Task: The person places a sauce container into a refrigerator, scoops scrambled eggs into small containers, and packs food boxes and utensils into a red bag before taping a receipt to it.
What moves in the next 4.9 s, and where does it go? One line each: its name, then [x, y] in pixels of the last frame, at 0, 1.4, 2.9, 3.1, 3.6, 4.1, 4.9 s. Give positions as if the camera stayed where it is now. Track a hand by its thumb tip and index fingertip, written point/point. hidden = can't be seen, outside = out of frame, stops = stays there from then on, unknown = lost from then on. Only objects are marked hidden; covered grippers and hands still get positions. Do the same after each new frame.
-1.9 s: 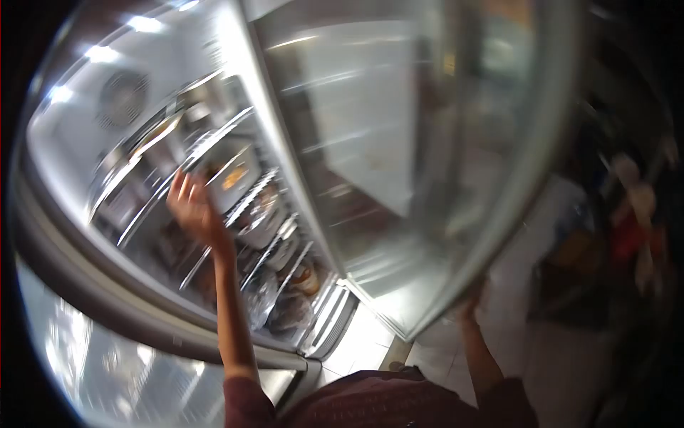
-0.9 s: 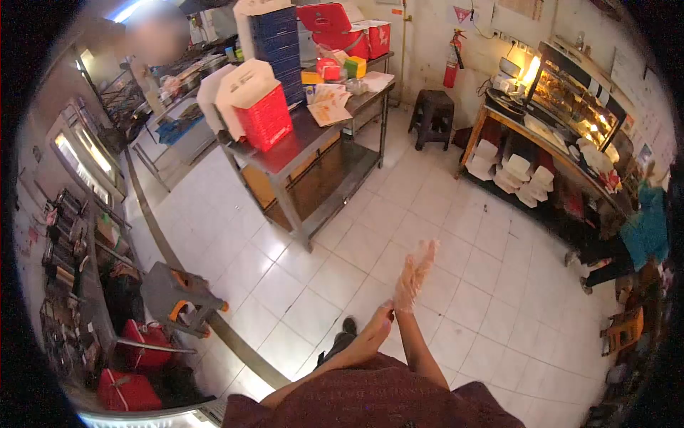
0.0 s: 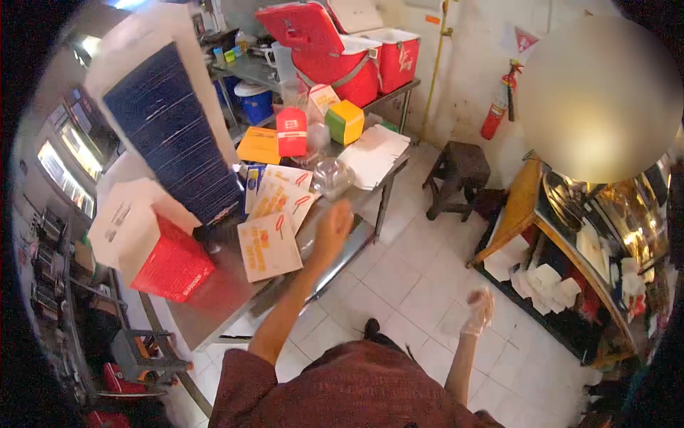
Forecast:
clear plastic bag of containers: hidden [318, 59] [307, 99] [299, 108] [306, 96] [312, 85] [317, 78]
left hand: [350, 217]/[346, 204] [329, 92]/[324, 83] [303, 114]/[303, 110] [297, 127]/[295, 123] [302, 110]/[301, 111] [297, 98]/[297, 98] [331, 245]/[327, 249]
right hand: [482, 289]/[477, 292] [358, 100]/[358, 105] [379, 119]/[380, 123] [379, 123]/[380, 127] [380, 123]/[381, 127] [381, 129]/[381, 134] [368, 196]/[354, 205]

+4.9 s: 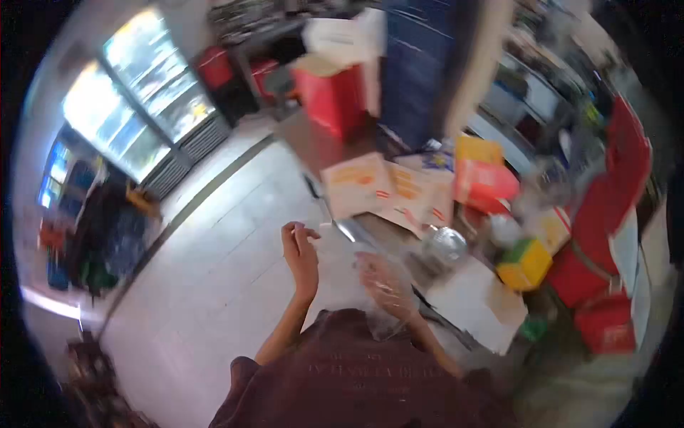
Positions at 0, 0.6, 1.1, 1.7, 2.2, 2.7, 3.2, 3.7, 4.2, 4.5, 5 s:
small clear plastic container: hidden [203, 359] [156, 385] outside outside hidden hidden hidden hidden hidden hidden
left hand: [303, 227]/[305, 225] [187, 336]/[188, 328] [143, 383]/[149, 386] outside outside unknown
right hand: [363, 276]/[360, 260] [168, 309]/[163, 290] [147, 398]/[142, 397] outside unknown

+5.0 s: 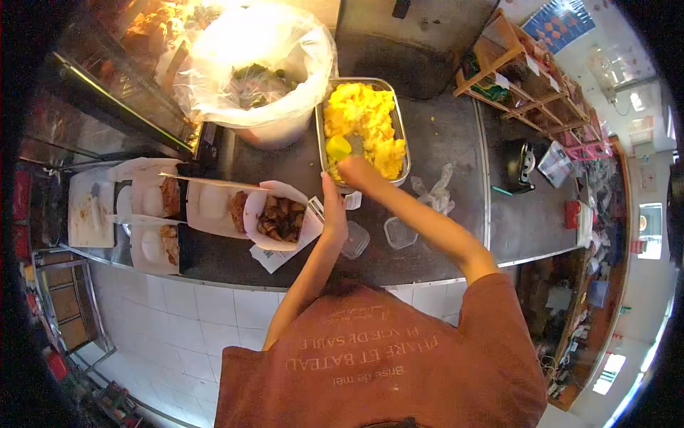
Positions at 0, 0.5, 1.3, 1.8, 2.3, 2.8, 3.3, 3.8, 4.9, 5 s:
small clear plastic container: [401, 232] [401, 232] [405, 237] [404, 230] [402, 230] [402, 230] [402, 230] [404, 232] [389, 231] [378, 249]
small clear plastic lid: [354, 240] [354, 240] [354, 240] [354, 240] [354, 240] [354, 240] [356, 237] [406, 230] [390, 229] [379, 248]
green measuring scoop: [339, 148] [341, 162] [405, 226] [422, 185] [360, 139] [361, 153] [412, 219] [360, 139] stops
left hand: [323, 176]/[337, 170] [314, 179]/[332, 172] [401, 249]/[396, 208] [398, 250]/[392, 207] [362, 215]/[335, 194] [362, 231]/[350, 208] [360, 256]/[354, 223] [400, 254]/[401, 215] [393, 222]/[390, 210] [373, 245]/[370, 235]
right hand: [341, 172]/[346, 172] [366, 163]/[365, 171] [417, 256]/[418, 242] [434, 218]/[434, 209] [368, 157]/[375, 157] [378, 167]/[379, 177] [427, 241]/[426, 238] [424, 181]/[421, 174] [390, 235]/[398, 217] [380, 261]/[390, 233]

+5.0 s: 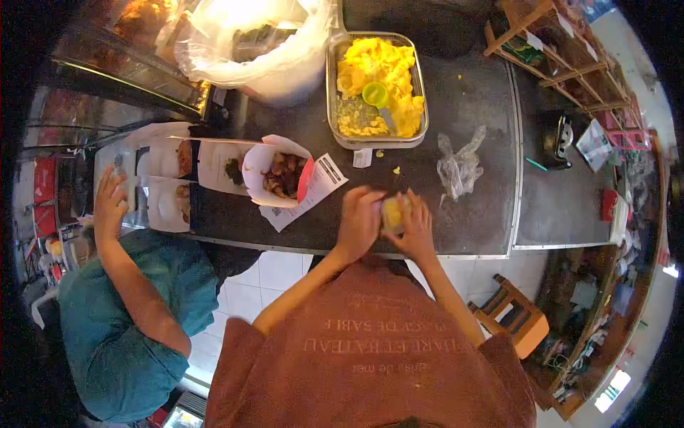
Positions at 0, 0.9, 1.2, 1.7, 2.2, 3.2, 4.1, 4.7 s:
small clear plastic container: [392, 213] [508, 192] stops
small clear plastic lid: [392, 212] [508, 191] stops
red takeout box of meat: [279, 173] [279, 173] [279, 173] [279, 174] [280, 175] [348, 205] [375, 210] [375, 210]
small packet of green sauce: hidden hidden [447, 190] [495, 158] stops
teal pen: [537, 164] [537, 164] [537, 164] [537, 164] [537, 164] [534, 161] [476, 223] [451, 231]
left hand: [380, 206]/[377, 195] [262, 37]/[277, 28] [442, 200]/[473, 189] [300, 209]/[283, 199] [270, 195]/[281, 176] [351, 207]/[346, 189] [464, 237]/[458, 223] [452, 241]/[450, 230]
right hand: [391, 226]/[403, 196] [513, 205]/[541, 196] [466, 195]/[456, 160] [464, 189]/[470, 181] [361, 223]/[351, 206] [536, 164]/[539, 153] [465, 214]/[466, 212] [440, 223]/[441, 218]

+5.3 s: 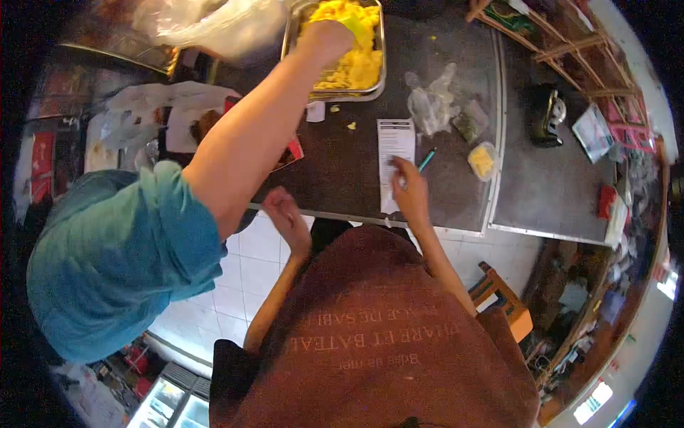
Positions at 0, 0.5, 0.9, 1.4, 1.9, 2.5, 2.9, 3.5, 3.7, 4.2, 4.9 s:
red takeout box of meat: [286, 153] [289, 177] [301, 188] [312, 197] [314, 200] [311, 211] [316, 200] [315, 210] [322, 216] [317, 211] [315, 209]
left hand: [303, 193]/[297, 182] [285, 201]/[286, 186] [278, 163]/[282, 147] [300, 178]/[301, 159] [303, 177]/[305, 153] [299, 207]/[293, 179] [332, 213]/[297, 177] [315, 184]/[290, 163] [320, 191]/[315, 178] [312, 193]/[312, 178] [312, 189]/[310, 184]
right hand: [394, 176]/[394, 158] [340, 160]/[331, 153] [348, 164]/[343, 154] [343, 187]/[350, 163] [340, 184]/[348, 163] [338, 231]/[362, 163] [337, 184]/[348, 150] [357, 195]/[345, 186] [372, 226]/[358, 205] [341, 198]/[346, 191] [335, 183]/[343, 180]

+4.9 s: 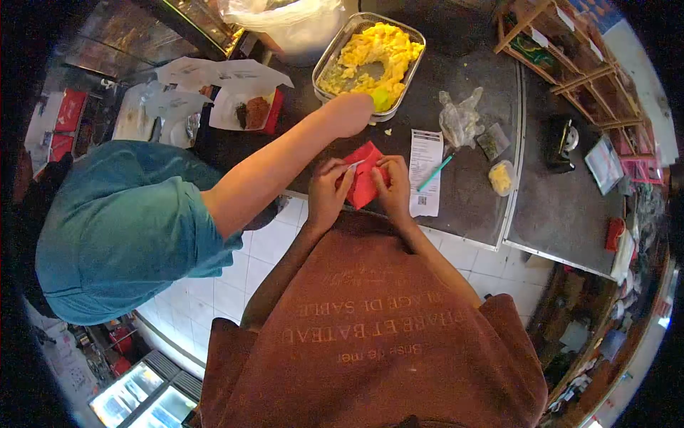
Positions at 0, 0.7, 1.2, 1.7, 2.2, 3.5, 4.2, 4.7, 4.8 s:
small clear plastic container: [501, 178] [501, 178] [501, 178] [501, 178] [501, 178] [501, 178] [514, 198] [539, 220] [538, 227]
small clear plastic lid: [501, 177] [501, 177] [501, 177] [501, 177] [501, 177] [501, 177] [514, 198] [539, 220] [538, 227]
red takeout box of meat: [363, 174] [362, 172] [365, 171] [365, 171] [363, 172] [583, 213] stops
white paper receipt: [425, 172] [425, 172] [421, 170] [419, 171] [421, 160] [582, 220] [592, 220] stops
small packet of green sauce: [493, 141] [493, 141] [493, 141] [493, 141] [493, 141] [493, 141] [490, 143] [530, 178] [534, 182]
left hand: [353, 173]/[351, 169] [365, 175]/[355, 178] [386, 186]/[376, 150] [395, 190]/[374, 145] [402, 187]/[373, 143] [594, 226]/[607, 203] [518, 213]/[531, 186] [543, 230]/[555, 209] [544, 236]/[553, 213]
right hand: [374, 171]/[381, 170] [377, 173]/[385, 160] [418, 154]/[436, 148] [420, 145]/[434, 138] [423, 147]/[427, 131] [589, 216]/[595, 207] [504, 162]/[499, 149] [543, 201]/[544, 189] [546, 207]/[545, 195]

